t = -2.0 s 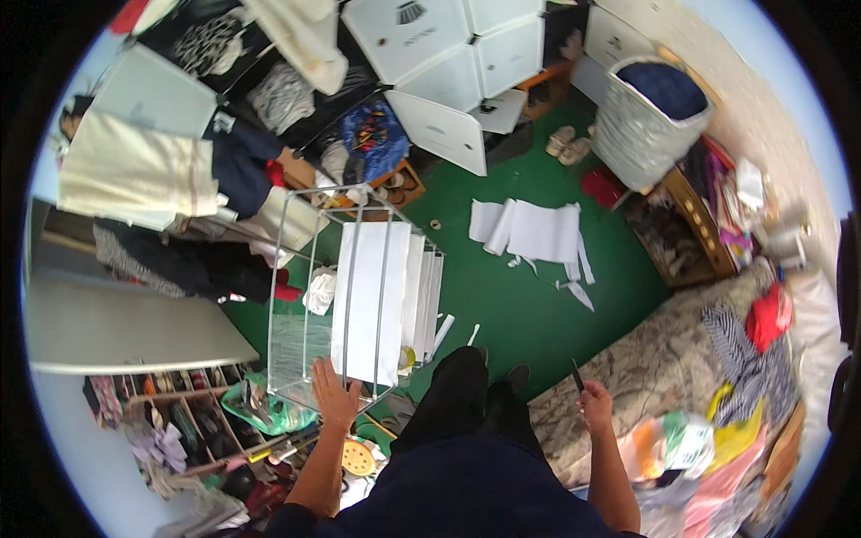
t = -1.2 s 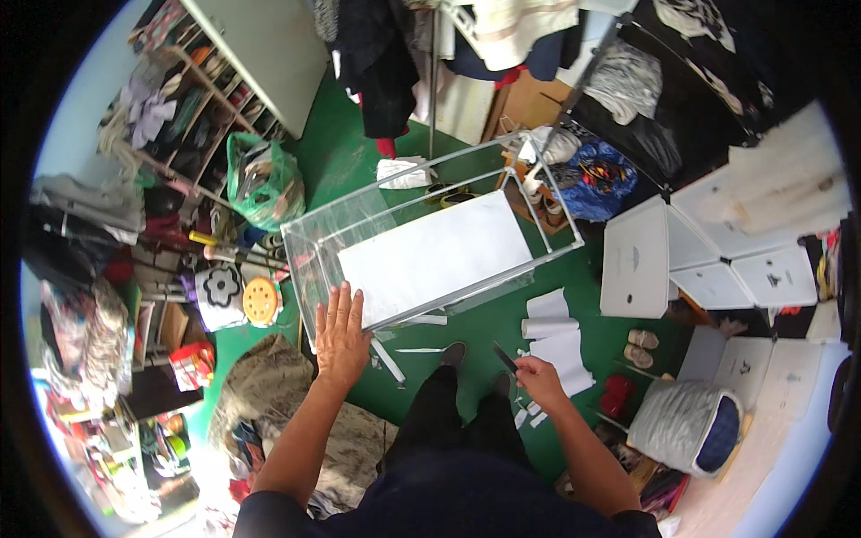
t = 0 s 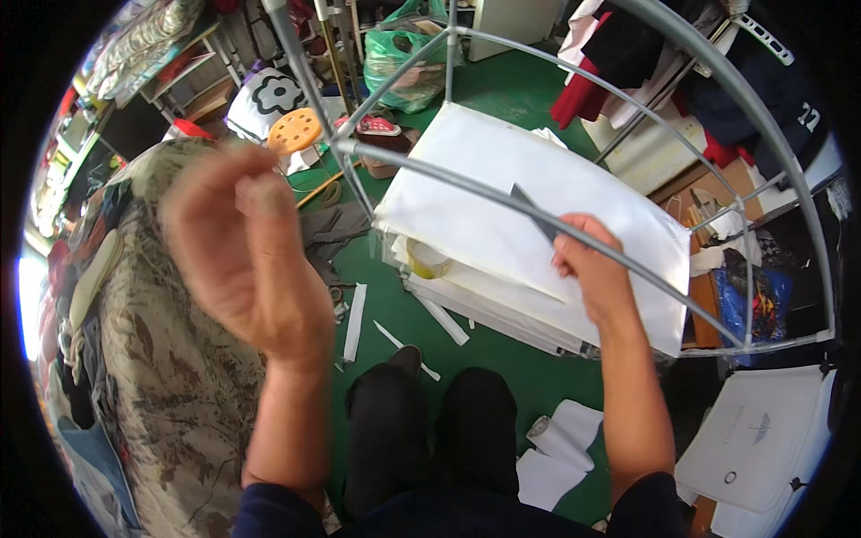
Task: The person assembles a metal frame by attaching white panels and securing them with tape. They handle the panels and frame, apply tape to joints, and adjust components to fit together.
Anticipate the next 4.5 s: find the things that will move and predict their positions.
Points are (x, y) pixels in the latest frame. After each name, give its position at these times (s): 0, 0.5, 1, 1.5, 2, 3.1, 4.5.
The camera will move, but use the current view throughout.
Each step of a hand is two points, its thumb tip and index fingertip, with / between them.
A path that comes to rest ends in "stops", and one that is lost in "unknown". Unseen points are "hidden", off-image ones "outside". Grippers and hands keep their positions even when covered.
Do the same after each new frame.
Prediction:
black knife blade: (534, 213) (540, 187) (521, 278) (545, 300) stops
left hand: (292, 176)/(264, 147) (387, 249)/(392, 252) (386, 248)/(385, 253) (387, 245)/(387, 251) (381, 245)/(381, 254) (379, 231)/(374, 241) (382, 227)/(384, 230)
right hand: (559, 241)/(556, 228) (566, 206)/(562, 199) (562, 296)/(559, 287) (554, 320)/(556, 314) (463, 290)/(455, 275) (453, 266)/(452, 269) (453, 252)/(452, 250)

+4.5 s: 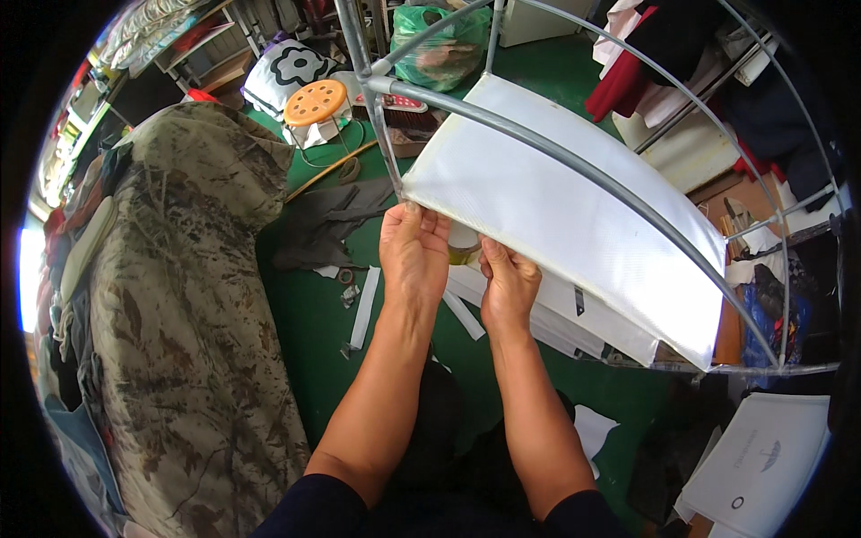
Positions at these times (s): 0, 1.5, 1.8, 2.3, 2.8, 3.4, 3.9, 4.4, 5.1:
left hand: (409, 202)/(411, 205) (403, 195)/(425, 180) (400, 191)/(425, 173) (416, 205)/(438, 189) (503, 232)/(518, 172) (488, 251)/(525, 182) (468, 236)/(522, 187) unknown
right hand: (488, 237)/(487, 235) (483, 237)/(483, 233) (479, 238)/(483, 224) (481, 234)/(487, 224) (478, 238)/(488, 216) (479, 240)/(476, 230) (492, 260)/(491, 246) (512, 242)/(525, 225) (511, 245)/(530, 217)

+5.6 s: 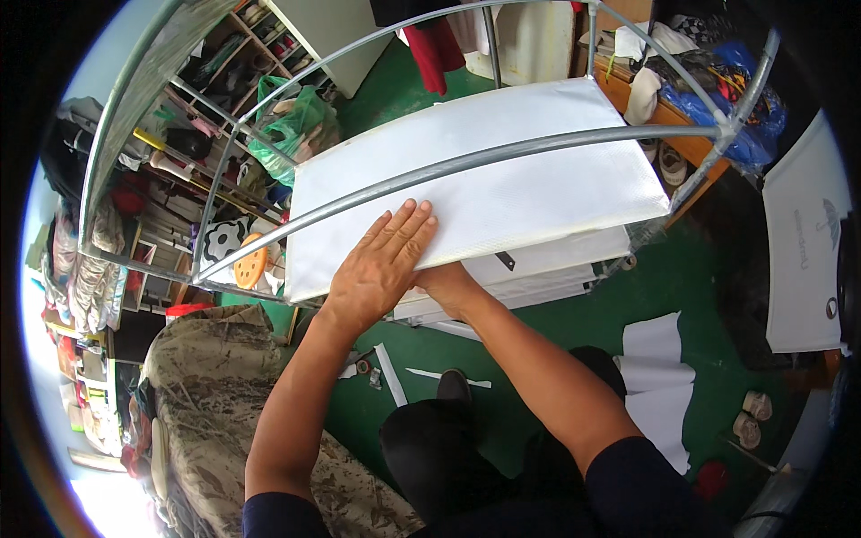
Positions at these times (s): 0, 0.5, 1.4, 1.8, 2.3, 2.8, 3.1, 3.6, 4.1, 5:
left hand: (408, 266)/(433, 219) (405, 256)/(433, 219) (406, 259)/(435, 226) (427, 280)/(447, 219) (499, 255)/(524, 198) (489, 234)/(519, 201) (472, 235)/(516, 201) (477, 240)/(519, 202) unknown
right hand: (396, 270)/(402, 232) (507, 268)/(503, 254) (539, 242)/(536, 242) (538, 245)/(534, 245) (538, 243)/(533, 241) (539, 231)/(532, 231) (566, 233)/(555, 229) (640, 226)/(629, 227) (650, 218)/(634, 229) (648, 221)/(637, 219)

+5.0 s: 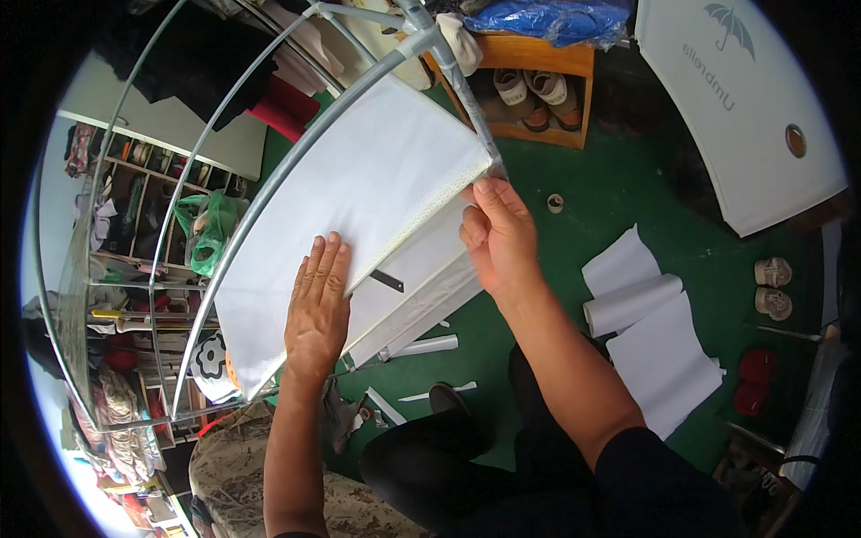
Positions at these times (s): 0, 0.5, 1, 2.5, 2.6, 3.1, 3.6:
left hand: (331, 297)/(345, 245) (327, 296)/(346, 247) (330, 289)/(348, 246) (341, 289)/(345, 246) (341, 288)/(345, 245) (344, 288)/(341, 246) (349, 288)/(342, 247)
right hand: (484, 181)/(475, 184) (480, 173)/(470, 175) (473, 161)/(459, 163) (455, 190)/(457, 172) (472, 174)/(470, 160) (412, 225)/(411, 213) (390, 240)/(391, 233)

